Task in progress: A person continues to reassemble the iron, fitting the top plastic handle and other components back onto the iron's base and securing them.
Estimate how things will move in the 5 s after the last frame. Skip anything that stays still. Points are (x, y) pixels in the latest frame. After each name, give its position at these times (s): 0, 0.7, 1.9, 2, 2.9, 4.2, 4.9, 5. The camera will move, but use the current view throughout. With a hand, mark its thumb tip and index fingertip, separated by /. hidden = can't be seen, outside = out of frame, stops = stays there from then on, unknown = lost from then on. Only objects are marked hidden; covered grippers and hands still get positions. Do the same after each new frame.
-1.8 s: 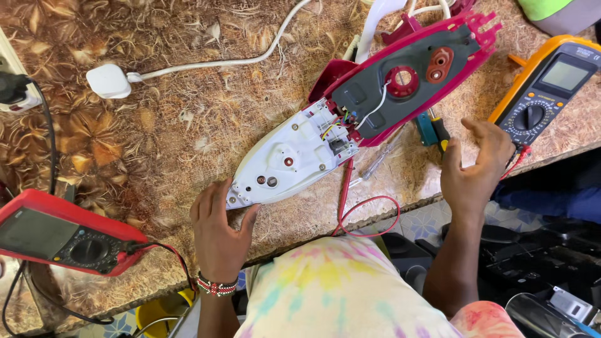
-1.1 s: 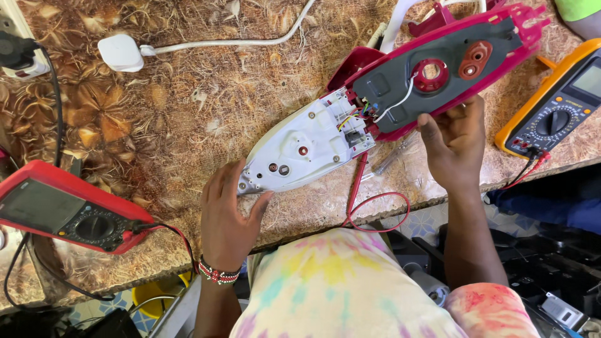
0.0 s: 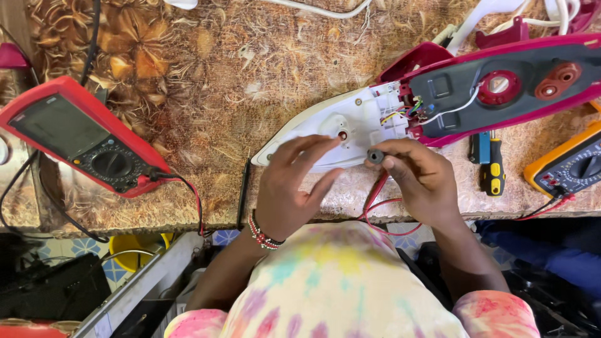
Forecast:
white iron base: (340, 127) (340, 127) (340, 127) (340, 127) (333, 115) (332, 120) (334, 126) (334, 126)
small dark grey knob: (375, 157) (371, 150) (359, 148) (357, 146) (340, 135) (341, 139) (363, 134) (361, 136)
left hand: (341, 176)/(337, 144) (355, 170)/(343, 141) (361, 162)/(350, 135) (359, 162)/(349, 135) (351, 157)/(337, 126) (346, 152)/(343, 133) (339, 148)/(341, 136) (342, 150)/(344, 140)
right hand: (384, 165)/(376, 150) (380, 158)/(375, 146) (371, 152)/(367, 140) (367, 151)/(363, 139) (346, 142)/(338, 135) (346, 144)/(339, 139) (370, 140)/(371, 126) (370, 139)/(369, 127)

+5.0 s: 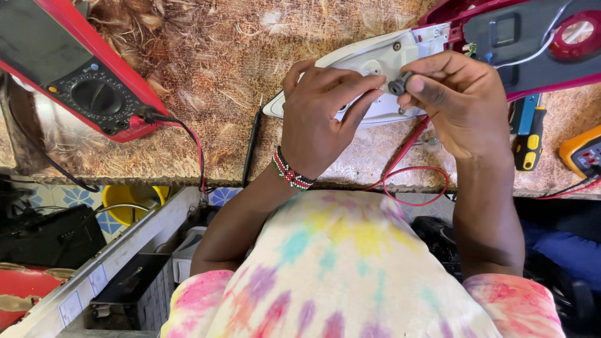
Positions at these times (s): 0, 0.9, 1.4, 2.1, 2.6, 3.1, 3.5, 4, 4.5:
white iron base: (374, 64) (374, 64) (372, 64) (373, 63) (380, 61) (391, 73) (401, 70) stops
magenta iron top housing: (554, 42) (554, 42) (554, 42) (554, 42) (554, 42) (554, 42) (566, 39) (560, 49) (526, 56)
small dark grey knob: (399, 84) (394, 83) (381, 84) (371, 90) (377, 86) (387, 81) stops
left hand: (380, 97)/(383, 84) (382, 93)/(387, 84) (366, 93)/(381, 86) (358, 91)/(368, 86) (370, 96)/(372, 80) (376, 95)/(374, 78) (390, 95)/(389, 73) (385, 90)/(381, 64) (384, 89)/(378, 64)
right hand: (413, 87)/(412, 73) (400, 84)/(401, 69) (385, 90)/(388, 76) (377, 98)/(375, 88) (378, 98)/(378, 83) outside (568, 83)/(595, 52) (579, 79)/outside (542, 88)/(581, 92)

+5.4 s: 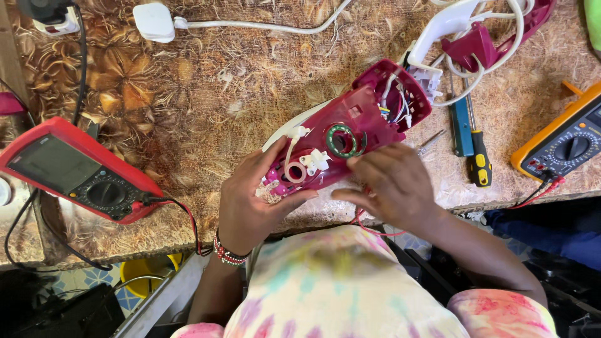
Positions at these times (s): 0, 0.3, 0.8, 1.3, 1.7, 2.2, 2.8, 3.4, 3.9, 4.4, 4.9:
white iron base: (293, 126) (294, 121) (295, 117) (293, 115) (302, 113) (302, 118) (307, 113) (294, 120) (295, 118) (294, 121) (291, 125)
magenta iron top housing: (333, 143) (331, 144) (326, 144) (327, 144) (327, 146) (325, 144) (324, 143) (329, 143) (329, 147) (336, 149) (345, 145)
left hand: (315, 200)/(284, 143) (307, 199)/(276, 143) (296, 194)/(274, 145) (295, 188)/(273, 141) (300, 189)/(278, 141) (298, 190)/(277, 142) (302, 184)/(280, 134) (289, 188)/(276, 142) (288, 185)/(275, 140) (289, 191)/(269, 142) (278, 197)/(258, 154)
right hand: (331, 204)/(354, 168) (407, 113)/(444, 70) (405, 121)/(444, 93) (405, 116)/(422, 104) (422, 108)/(426, 107) (431, 110)/(425, 93) (424, 136)/(443, 98) (356, 179)/(330, 103) (354, 180)/(333, 104) (348, 182)/(334, 106) (361, 184)/(333, 108)

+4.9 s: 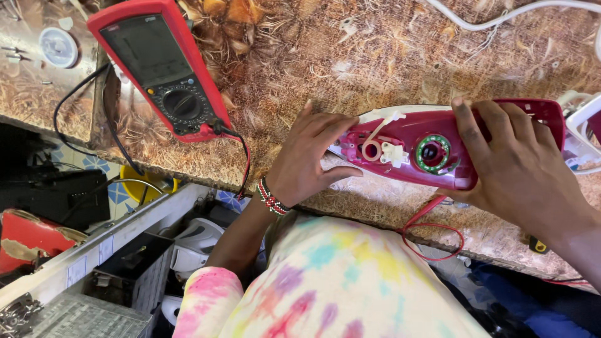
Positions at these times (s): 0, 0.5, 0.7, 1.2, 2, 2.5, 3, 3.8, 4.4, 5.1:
white iron base: (408, 110) (406, 108) (408, 107) (419, 103) (444, 104) (455, 117) (462, 124) (438, 97) (441, 90) (550, 174)
magenta iron top housing: (432, 150) (431, 152) (431, 151) (431, 153) (434, 151) (434, 152) (443, 152) (415, 127) (416, 129) (486, 142)
magenta iron rear cover: (540, 117) (537, 120) (538, 123) (536, 127) (539, 127) (545, 133) (533, 149) (499, 123) (500, 128) (523, 99)
red multimeter probe: (427, 208) (427, 208) (427, 208) (427, 208) (427, 208) (427, 208) (433, 202) (511, 178) (480, 213) (480, 213)
left hand: (364, 181)/(358, 126) (366, 177)/(363, 127) (365, 175)/(365, 126) (386, 189)/(386, 120) (401, 189)/(391, 117) (394, 191)/(386, 118) (397, 193)/(401, 119) (375, 170)/(379, 92) (369, 168)/(371, 95) (494, 218)/(548, 120)
right hand: (442, 201)/(463, 111) (438, 205)/(462, 114) (437, 207)/(459, 117) (426, 196)/(455, 117) (433, 202)/(464, 116) (459, 193)/(483, 120) (425, 224)/(434, 200) (469, 204)/(484, 187) (456, 184)/(467, 175) (449, 195)/(495, 170)

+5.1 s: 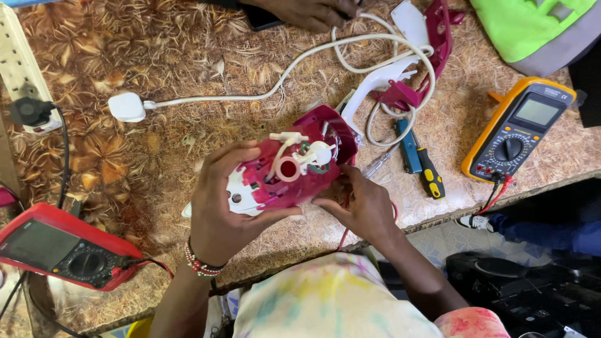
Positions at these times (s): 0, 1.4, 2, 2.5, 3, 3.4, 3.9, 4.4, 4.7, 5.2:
white iron base: (239, 195) (239, 195) (251, 182) (236, 195) (128, 236) (128, 236) (128, 236) (167, 204) stops
magenta iron top housing: (286, 169) (339, 156) (349, 149) (340, 148) (278, 168) (252, 186) (241, 196) (263, 179) (262, 180) (256, 183)
magenta iron rear cover: (333, 130) (333, 130) (333, 130) (333, 130) (333, 130) (333, 130) (312, 137) (316, 113) (316, 122) (318, 137)
left hand: (299, 219)/(250, 156) (305, 222)/(270, 165) (283, 215)/(253, 160) (279, 221)/(243, 162) (266, 240)/(229, 162) (205, 259)/(194, 199) (193, 244)/(190, 200) (232, 237)/(202, 196) (229, 234)/(204, 196) (225, 228)/(202, 191)
right hand: (317, 209)/(341, 171) (349, 195)/(363, 188) (344, 181)/(359, 173) (341, 184)/(357, 178) (305, 201)/(320, 164) (295, 213)/(308, 175) (320, 201)/(318, 142) (333, 192)/(278, 128) (326, 191)/(281, 130) (319, 197)/(282, 134)

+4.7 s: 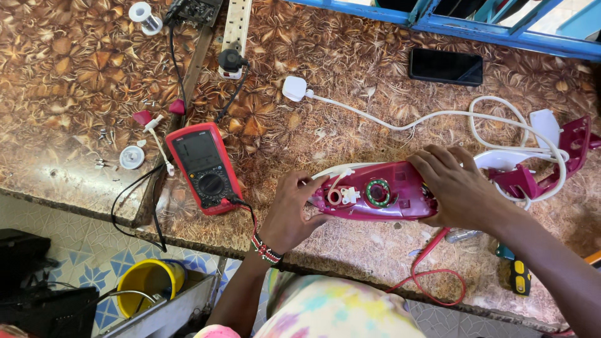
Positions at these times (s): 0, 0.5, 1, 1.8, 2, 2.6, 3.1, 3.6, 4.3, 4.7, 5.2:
white iron base: (347, 167) (349, 165) (359, 160) (369, 205) (371, 207) (379, 211) (381, 213) (386, 211) (388, 209) (386, 208) (386, 151)
magenta iron rear cover: (437, 170) (435, 182) (434, 195) hidden hidden hidden hidden hidden hidden hidden hidden
left hand: (337, 221)/(326, 181) (331, 215)/(322, 177) (335, 222)/(325, 175) (349, 218)/(336, 170) (351, 222)/(338, 171) (351, 223)/(339, 173) (354, 221)/(340, 170) (356, 221)/(341, 170) (355, 224)/(340, 172) (359, 228)/(342, 172) (354, 225)/(339, 173)
right hand: (417, 232)/(410, 161) (412, 233)/(411, 165) (410, 237)/(411, 168) (404, 234)/(409, 170) (405, 234)/(408, 168) (406, 236)/(407, 169) (407, 240)/(422, 170) (412, 237)/(422, 169) (410, 238)/(422, 171) stops

